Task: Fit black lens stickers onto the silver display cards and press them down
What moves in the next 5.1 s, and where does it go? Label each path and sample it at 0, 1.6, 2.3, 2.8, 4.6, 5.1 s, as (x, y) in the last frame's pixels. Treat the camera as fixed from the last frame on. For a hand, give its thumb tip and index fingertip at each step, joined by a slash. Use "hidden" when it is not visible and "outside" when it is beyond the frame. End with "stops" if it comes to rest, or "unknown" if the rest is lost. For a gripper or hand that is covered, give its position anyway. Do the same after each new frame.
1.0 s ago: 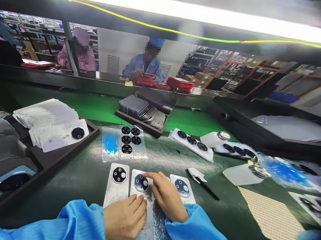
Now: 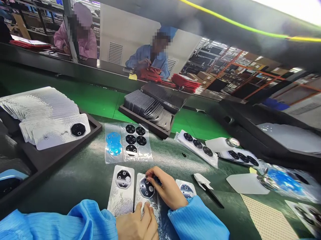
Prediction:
left hand: (155, 231)/(154, 221) outside outside/(173, 238) outside/(173, 238) outside/(175, 239) outside/(178, 238)
right hand: (149, 177)/(147, 178) (190, 235)/(183, 233) (169, 182)/(167, 185) (170, 183)/(165, 186) unknown

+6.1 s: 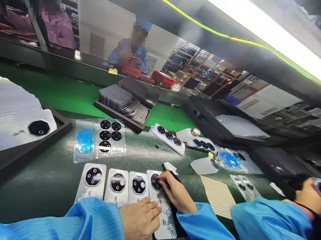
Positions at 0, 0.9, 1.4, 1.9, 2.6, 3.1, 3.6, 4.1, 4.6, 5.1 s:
blue protective lens film: (156, 181) (156, 181) (155, 180) (154, 204) (90, 144) (87, 129) (88, 132) (87, 144) (84, 137) (84, 137)
left hand: (156, 228)/(160, 216) (156, 228)/(161, 216) (157, 227)/(160, 217) (159, 200)/(169, 209) (93, 137)/(91, 133) (89, 130)/(88, 124) (90, 128)/(89, 125) (90, 136)/(91, 131) (97, 157)/(100, 141) (97, 156)/(100, 142)
right hand: (162, 180)/(158, 180) (157, 171)/(156, 174) (163, 184)/(158, 187) unknown

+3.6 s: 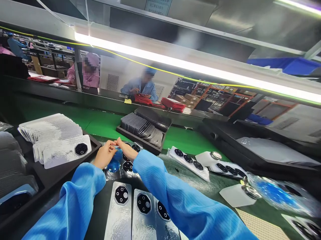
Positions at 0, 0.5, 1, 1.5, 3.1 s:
blue protective lens film: (117, 152) (116, 162) (114, 157) stops
left hand: (119, 148)/(117, 145) (119, 155)/(119, 151) (124, 175)/(126, 160) (124, 175)/(126, 161) unknown
right hand: (113, 146)/(113, 144) (127, 165)/(129, 161) (126, 163)/(127, 159) (129, 174)/(127, 163) (177, 194)/(174, 194)

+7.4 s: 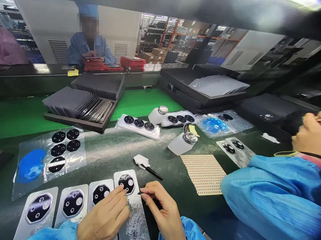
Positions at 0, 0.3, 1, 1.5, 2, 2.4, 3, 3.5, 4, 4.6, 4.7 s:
small black sticker piece: (140, 193) (140, 192) (127, 190) (126, 188) (126, 188) (126, 187) (125, 189) (125, 188) (126, 185) (144, 173) (142, 175)
left hand: (125, 210)/(128, 211) (125, 210)/(128, 210) (122, 209)/(127, 211) (124, 209)/(128, 211) (124, 208)/(127, 212) (124, 209)/(128, 211) (124, 209)/(127, 213) (124, 209)/(128, 212) (124, 208)/(127, 213) (120, 211)/(123, 213) (118, 210)/(121, 210)
right hand: (144, 193)/(140, 195) (144, 194)/(140, 193) (136, 184)/(127, 188) (133, 182)/(127, 186) (133, 182)/(127, 187) (131, 185)/(128, 188) (133, 184)/(128, 187) (130, 183)/(128, 187) (133, 179)/(129, 183) (143, 173)/(143, 176) (143, 173)/(142, 181)

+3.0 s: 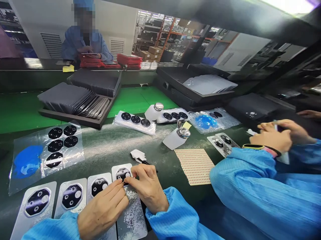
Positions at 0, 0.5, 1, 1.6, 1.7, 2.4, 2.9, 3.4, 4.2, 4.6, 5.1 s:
small black sticker piece: (124, 181) (124, 180) (124, 178) (141, 166) (140, 167) (133, 174) (121, 174) (119, 175) stops
left hand: (123, 199)/(125, 203) (123, 199)/(126, 202) (122, 198)/(126, 203) (119, 202)/(121, 204) (117, 200)/(120, 201) (117, 195)/(120, 195) stops
right hand: (131, 176)/(126, 180) (128, 176)/(126, 180) (131, 172)/(127, 176) (140, 165)/(141, 169) (141, 166)/(139, 173) (134, 172)/(135, 171) (127, 173)/(122, 176) (123, 171)/(121, 175) (124, 170)/(120, 174) (124, 170)/(120, 175) (125, 168)/(121, 173)

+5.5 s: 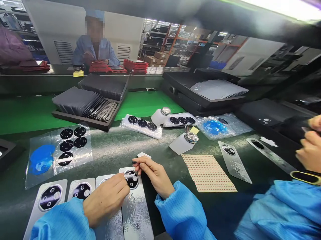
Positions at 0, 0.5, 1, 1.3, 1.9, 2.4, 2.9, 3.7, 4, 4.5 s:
small black sticker piece: (133, 162) (139, 172) (138, 172) (134, 171) (132, 169) hidden hidden hidden hidden hidden
left hand: (125, 192)/(128, 197) (93, 210)/(101, 211) (101, 218)/(106, 215) (101, 218)/(107, 215) (102, 217)/(108, 215) stops
right hand: (139, 163)/(134, 163) (142, 167)/(137, 174) (139, 166)/(139, 172) (135, 168)/(135, 168) (135, 169)/(132, 171) (114, 192)/(109, 196) (111, 196)/(105, 199) (113, 192)/(107, 197) stops

